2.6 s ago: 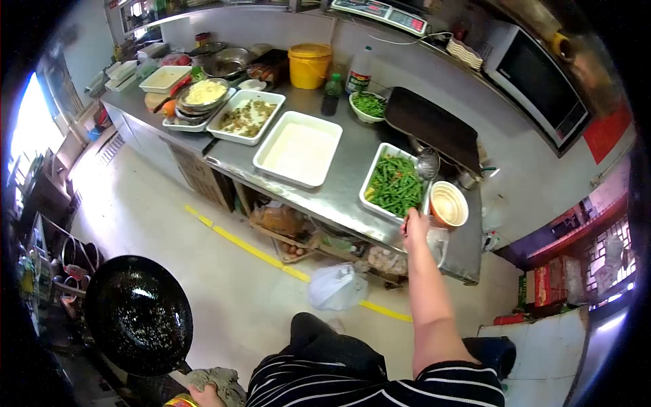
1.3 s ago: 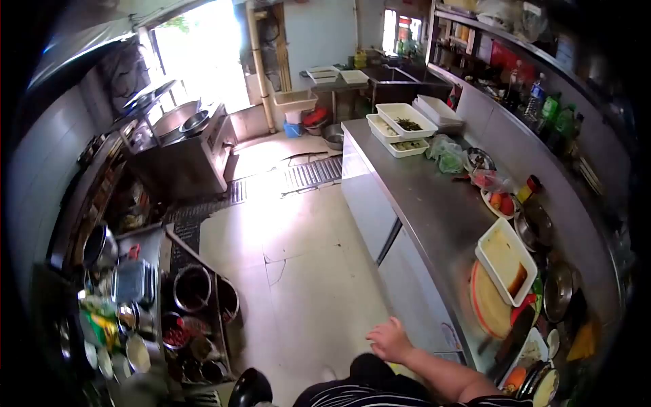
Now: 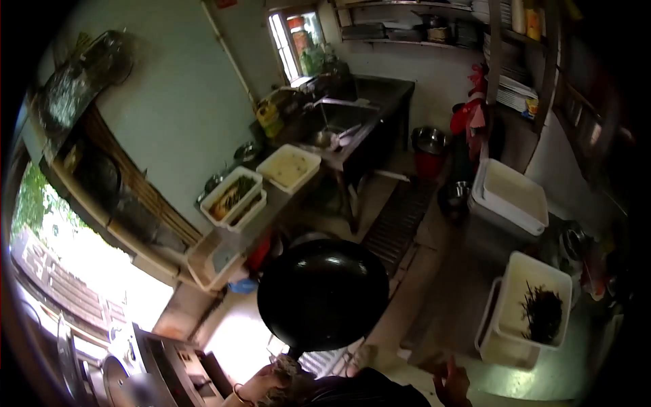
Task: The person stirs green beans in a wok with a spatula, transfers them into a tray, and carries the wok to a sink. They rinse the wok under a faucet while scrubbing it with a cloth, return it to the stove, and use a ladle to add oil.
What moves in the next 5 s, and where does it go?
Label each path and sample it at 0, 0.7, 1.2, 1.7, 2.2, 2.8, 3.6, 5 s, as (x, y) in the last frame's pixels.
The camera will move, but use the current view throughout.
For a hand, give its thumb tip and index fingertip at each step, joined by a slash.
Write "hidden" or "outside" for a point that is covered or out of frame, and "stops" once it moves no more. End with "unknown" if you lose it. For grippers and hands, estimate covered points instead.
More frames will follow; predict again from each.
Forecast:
black wok with wooden handle: (322, 295) (298, 136) (266, 146) (303, 133) (313, 97) (323, 115) (321, 125) (318, 135)
gray cloth: (288, 370) (270, 195) (299, 163) (350, 118) (334, 94) (335, 122) (342, 130) (338, 143)
perforated steel strainer: hidden (327, 102) (320, 125) (319, 128) (347, 76) (349, 95) (323, 80) hidden
left hand: (287, 380)/(297, 368) (267, 190)/(268, 185) (303, 160)/(293, 169) (342, 126)/(337, 138) (330, 90)/(329, 100) (334, 120)/(336, 121) (340, 127)/(342, 130) (338, 137)/(338, 143)
right hand: (436, 379)/(450, 361) (376, 155)/(377, 145) (348, 126)/(347, 121) (351, 136)/(349, 138) (379, 78)/(375, 80) (360, 100)/(357, 98) (305, 77)/(301, 76) (323, 142)/(318, 145)

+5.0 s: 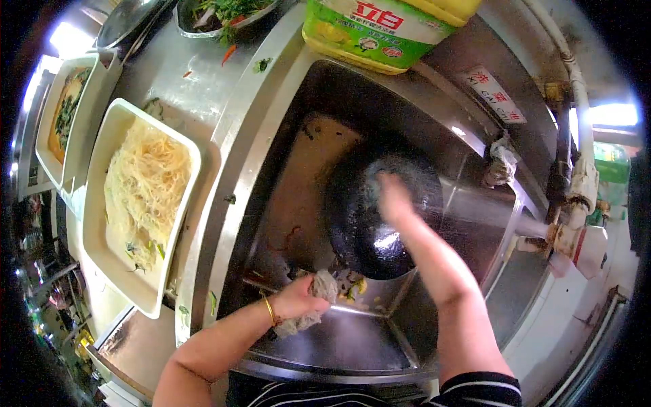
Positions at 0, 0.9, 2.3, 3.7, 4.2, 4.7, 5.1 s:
black wok with wooden handle: (382, 209) (385, 214) (392, 215) (392, 213) (393, 217) stops
gray cloth: (311, 303) (314, 301) (320, 300) (326, 308) (328, 309) (330, 311) (333, 311)
left hand: (329, 307)/(330, 287) (335, 305)/(328, 283) (333, 303)/(333, 284) (343, 308)/(347, 296) (344, 310)/(348, 296) (344, 309)/(351, 300) (346, 309)/(351, 303)
right hand: (385, 198)/(380, 185) (363, 212)/(363, 207) (426, 191)/(425, 186) (399, 184)/(402, 175) (397, 207)/(397, 192) (369, 211)/(368, 197) (392, 202)/(393, 193)

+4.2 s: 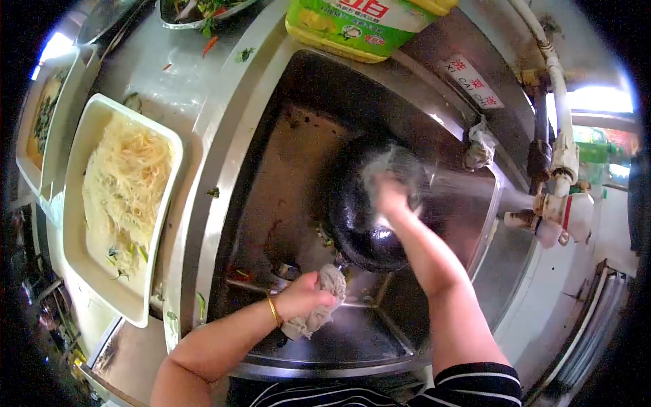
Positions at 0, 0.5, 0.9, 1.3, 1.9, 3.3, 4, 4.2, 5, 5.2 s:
black wok with wooden handle: (376, 203) (379, 202) (379, 207) (380, 204) (382, 200) (383, 393) hidden hidden hidden hidden
gray cloth: (319, 301) (322, 303) (324, 303) (327, 305) (320, 305) outside outside hidden hidden hidden
steel wool scrubber: hidden hidden hidden hidden (341, 162) (499, 318) hidden hidden hidden hidden
left hand: (336, 301)/(338, 287) (336, 299)/(341, 290) (338, 300)/(342, 293) (337, 297)/(343, 290) (330, 298)/(336, 287) outside outside unknown
right hand: (378, 195)/(377, 181) (350, 201)/(349, 187) (372, 191)/(372, 182) (379, 186)/(378, 173) (345, 185)/(336, 173) (572, 234)/(583, 213) (517, 172)/(532, 156) (455, 249)/(482, 244) unknown

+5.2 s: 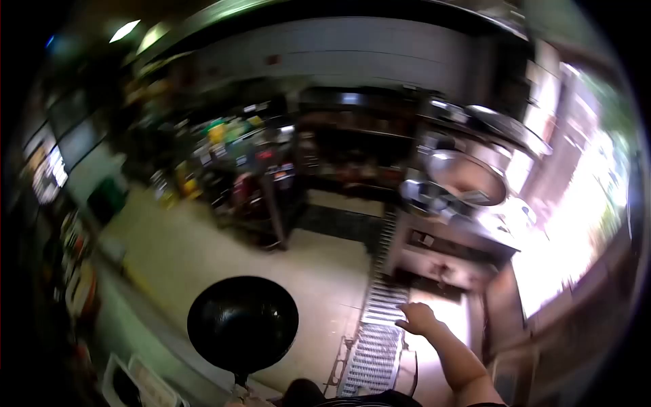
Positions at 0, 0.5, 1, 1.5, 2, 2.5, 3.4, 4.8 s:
black wok with wooden handle: (242, 324) (164, 271) (131, 217) (111, 196) (109, 170) (106, 166) (140, 124) (145, 111)
gray cloth: (249, 401) (188, 322) (149, 241) (123, 206) (114, 182) (109, 175) (134, 135) (145, 116)
left hand: (247, 394)/(250, 388) (185, 322)/(189, 322) (144, 243)/(147, 244) (120, 207)/(122, 208) (111, 182)/(113, 184) (108, 173)/(109, 176) (133, 133)/(135, 134) (142, 116)/(144, 115)
right hand: (399, 326)/(400, 310) (335, 256)/(342, 250) (248, 202)/(252, 203) (169, 184)/(174, 183) (170, 173)/(174, 173) (147, 164)/(148, 164) (150, 139)/(152, 139) (144, 121)/(147, 118)

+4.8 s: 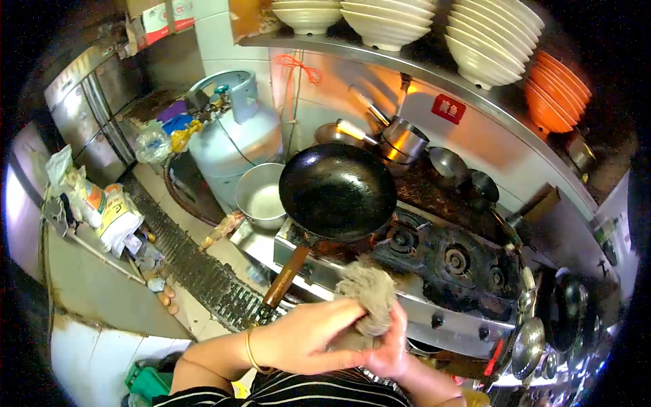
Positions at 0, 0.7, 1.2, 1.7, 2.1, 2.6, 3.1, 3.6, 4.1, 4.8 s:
black wok with wooden handle: (338, 191) (318, 183) (318, 183) (322, 186) (327, 186) (336, 189) stops
gray cloth: (366, 298) (324, 171) (322, 221) (345, 210) (308, 189) (315, 303) hidden hidden hidden hidden
aluminum saucepan: (264, 196) (264, 196) (264, 196) (264, 196) (264, 196) (264, 196) (264, 196) (265, 187) (212, 140) (468, 193)
left hand: (355, 349)/(360, 304) (265, 270)/(290, 268) (278, 273)/(298, 269) (271, 268)/(290, 265) (265, 256)/(290, 257) (270, 285)/(278, 282) (219, 248)/(229, 246) (231, 229)/(237, 225) (196, 227)/(194, 214) (485, 203)/(483, 206)
right hand: (355, 346)/(376, 301) (336, 173)/(330, 155) (336, 226)/(319, 222) (346, 222)/(340, 211) (315, 180)/(300, 178) (315, 309)/(317, 294) (316, 305)/(314, 298) (331, 313)/(333, 306) (352, 329)/(352, 321) (476, 349)/(478, 340)

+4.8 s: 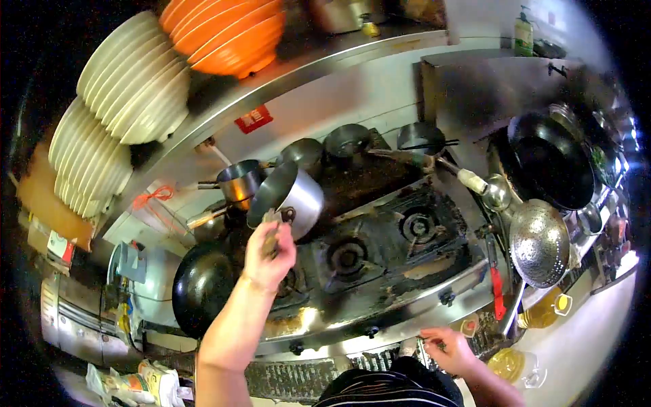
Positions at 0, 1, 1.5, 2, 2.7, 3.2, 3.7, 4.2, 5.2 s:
aluminum saucepan: (287, 200) (300, 200) stops
shiny perforated steel strainer: (539, 242) (539, 242) (564, 260) (590, 281) (538, 256) (536, 245) stops
long steel ladle with wooden grip: (496, 193) (496, 193) (496, 193) (496, 193) (519, 199) (533, 148) (573, 175) (564, 182) (505, 150)
left hand: (271, 223)/(278, 223) (431, 269)/(437, 264) (394, 354)/(402, 349) (490, 346)/(491, 343) (554, 332)/(550, 326) (580, 323)/(575, 311) (519, 346)/(516, 345) (507, 349)/(505, 348) (461, 374)/(459, 363)
right hand: (425, 348)/(425, 333) (521, 311)/(513, 305) (519, 353)/(521, 345) (559, 375)/(562, 364) (584, 322)/(581, 318) (588, 293)/(583, 271) (616, 252)/(613, 232) (611, 243)/(607, 227) (609, 246)/(592, 221)

